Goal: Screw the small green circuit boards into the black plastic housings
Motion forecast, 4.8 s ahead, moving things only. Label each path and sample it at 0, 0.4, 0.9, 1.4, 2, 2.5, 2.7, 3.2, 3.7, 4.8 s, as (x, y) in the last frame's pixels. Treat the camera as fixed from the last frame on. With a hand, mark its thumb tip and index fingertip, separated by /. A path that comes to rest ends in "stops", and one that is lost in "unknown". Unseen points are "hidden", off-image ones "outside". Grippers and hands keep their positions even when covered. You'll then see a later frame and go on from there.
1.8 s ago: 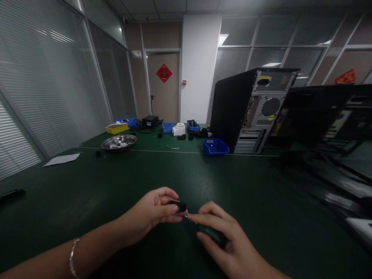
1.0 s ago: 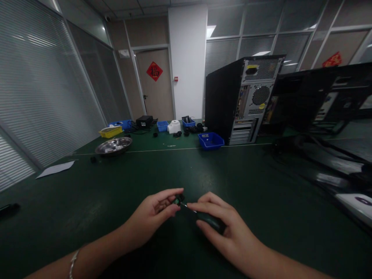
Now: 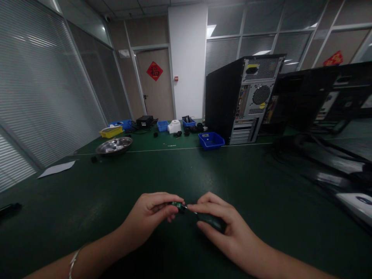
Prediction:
dark green screwdriver: (206, 219) (206, 219) (207, 214) (207, 214) (202, 232) (202, 230) (214, 216) (212, 222) (211, 238) hidden
black plastic housing: (180, 208) (181, 209) (179, 226) (182, 239) (180, 235) (183, 215) (185, 216) (185, 222) (184, 231) (169, 209)
small green circuit board: (177, 205) (178, 206) (182, 221) (189, 242) (190, 242) (190, 236) (193, 215) (190, 221) (189, 231) hidden
left hand: (177, 207)/(185, 204) (179, 208)/(185, 205) (182, 216)/(190, 220) (187, 242)/(200, 236) (183, 255)/(185, 235) (182, 231)/(191, 208) (186, 233)/(191, 204) (192, 248)/(191, 210) (195, 259)/(192, 218) (174, 209)/(177, 202)
right hand: (200, 224)/(184, 209) (199, 223)/(184, 207) (201, 218)/(188, 203) (199, 217)/(188, 203) (199, 254)/(193, 238) (196, 248)/(193, 233) (199, 220)/(201, 216) (197, 227)/(199, 222) (198, 241)/(193, 240) unknown

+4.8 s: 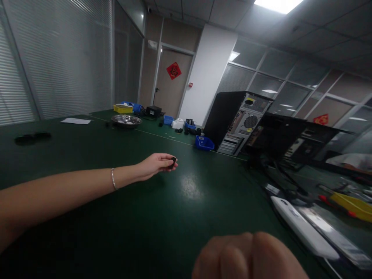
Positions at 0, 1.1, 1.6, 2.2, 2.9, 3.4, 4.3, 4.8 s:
dark green screwdriver: hidden (264, 223) (192, 184) (192, 184) (190, 185) (188, 185) (188, 189) (187, 189)
black plastic housing: (172, 162) (172, 166) (175, 172) (176, 176) (174, 177) (173, 177) (175, 178) (172, 175)
small green circuit board: hidden (174, 164) (175, 171) (177, 176) hidden hidden hidden hidden
left hand: (176, 162)/(177, 161) (176, 164)/(177, 167) (175, 171)/(180, 171) (176, 174)/(182, 174) unknown

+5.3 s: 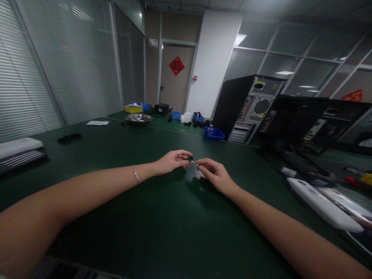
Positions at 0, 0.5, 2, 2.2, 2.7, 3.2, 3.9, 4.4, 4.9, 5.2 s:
dark green screwdriver: (203, 167) hidden hidden (206, 166) (208, 181) (207, 176) (210, 172) (207, 169) stops
black plastic housing: (189, 159) (189, 159) (186, 170) (183, 166) (183, 168) (185, 167) (191, 167) (192, 171) stops
small green circuit board: hidden hidden (203, 185) (203, 185) (202, 186) (201, 187) (202, 174) (197, 170) stops
left hand: (191, 160)/(194, 157) (189, 162)/(193, 157) (192, 169)/(191, 169) (194, 170)/(192, 171) (184, 179)/(193, 168) (186, 176)/(195, 167) (193, 175)/(199, 164) (194, 178)/(200, 168) (196, 180)/(203, 176) (196, 179)/(201, 174)

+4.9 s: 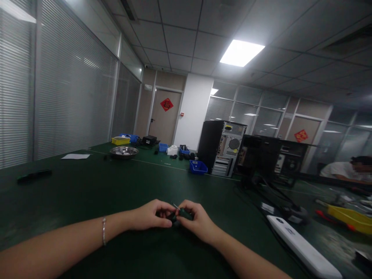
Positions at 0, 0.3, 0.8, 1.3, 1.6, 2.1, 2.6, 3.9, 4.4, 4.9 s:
dark green screwdriver: (184, 213) (185, 212) (183, 217) (182, 216) (183, 213) (180, 212) (186, 214) (187, 206) (184, 209) (182, 210)
black plastic housing: (172, 217) (171, 216) (169, 215) (168, 213) (170, 209) (169, 208) (170, 204) (172, 209) stops
small green circuit board: (176, 216) (175, 215) (173, 216) (173, 217) (173, 214) (175, 223) (177, 234) (177, 207) stops
left hand: (173, 227)/(181, 220) (174, 225)/(180, 218) (174, 226)/(181, 220) (173, 228)/(179, 216) (173, 222)/(178, 208) (173, 224)/(176, 208) (173, 215)/(175, 200) (177, 224)/(175, 205) (175, 228)/(173, 208) (176, 206)/(178, 201)
right hand: (177, 217)/(174, 214) (179, 217)/(176, 214) (181, 221)/(174, 219) (178, 223)/(173, 219) (175, 217)/(172, 212) (172, 216)/(173, 212) (178, 227)/(176, 222) (176, 212)/(176, 205) (173, 215)/(173, 208) (174, 214)/(173, 208)

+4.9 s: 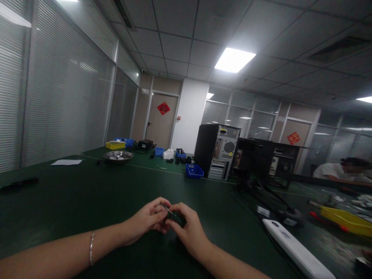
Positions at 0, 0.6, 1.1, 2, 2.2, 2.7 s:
dark green screwdriver: (176, 217) (180, 219) (178, 221) (178, 221) (179, 218) (174, 226)
black plastic housing: (166, 215) (144, 178) (144, 182) (142, 189) (160, 209) (162, 216)
left hand: (169, 213)/(172, 208) (148, 180)/(149, 180) unknown
right hand: (168, 222)/(167, 215) (174, 221)/(170, 216) (173, 224)/(168, 223) (173, 223)/(168, 220) (171, 223)/(168, 215) (168, 231)/(163, 224)

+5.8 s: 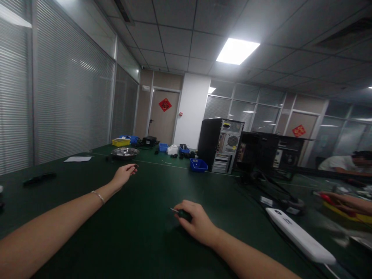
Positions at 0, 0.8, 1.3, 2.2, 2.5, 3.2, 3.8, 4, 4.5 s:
dark green screwdriver: (183, 214) (187, 207) (187, 210) (187, 210) (187, 210) (187, 210) (186, 211) (186, 210) (183, 210)
black plastic housing: (135, 167) (169, 197) (170, 201) stops
left hand: (138, 167)/(139, 165) (171, 202)/(174, 197) (172, 205)/(176, 201) (172, 203)/(175, 199) (172, 202)/(175, 199) (173, 202)/(175, 199) (173, 204)/(176, 200) (173, 202)/(176, 199) (170, 209)/(171, 196)
right hand: (178, 218)/(172, 215) (181, 208)/(173, 198) (183, 209)/(173, 200) (181, 210)/(171, 198) (181, 210)/(172, 197) (181, 209)/(171, 197) (181, 211)/(171, 200) (181, 210)/(171, 199) (180, 214)/(171, 203)

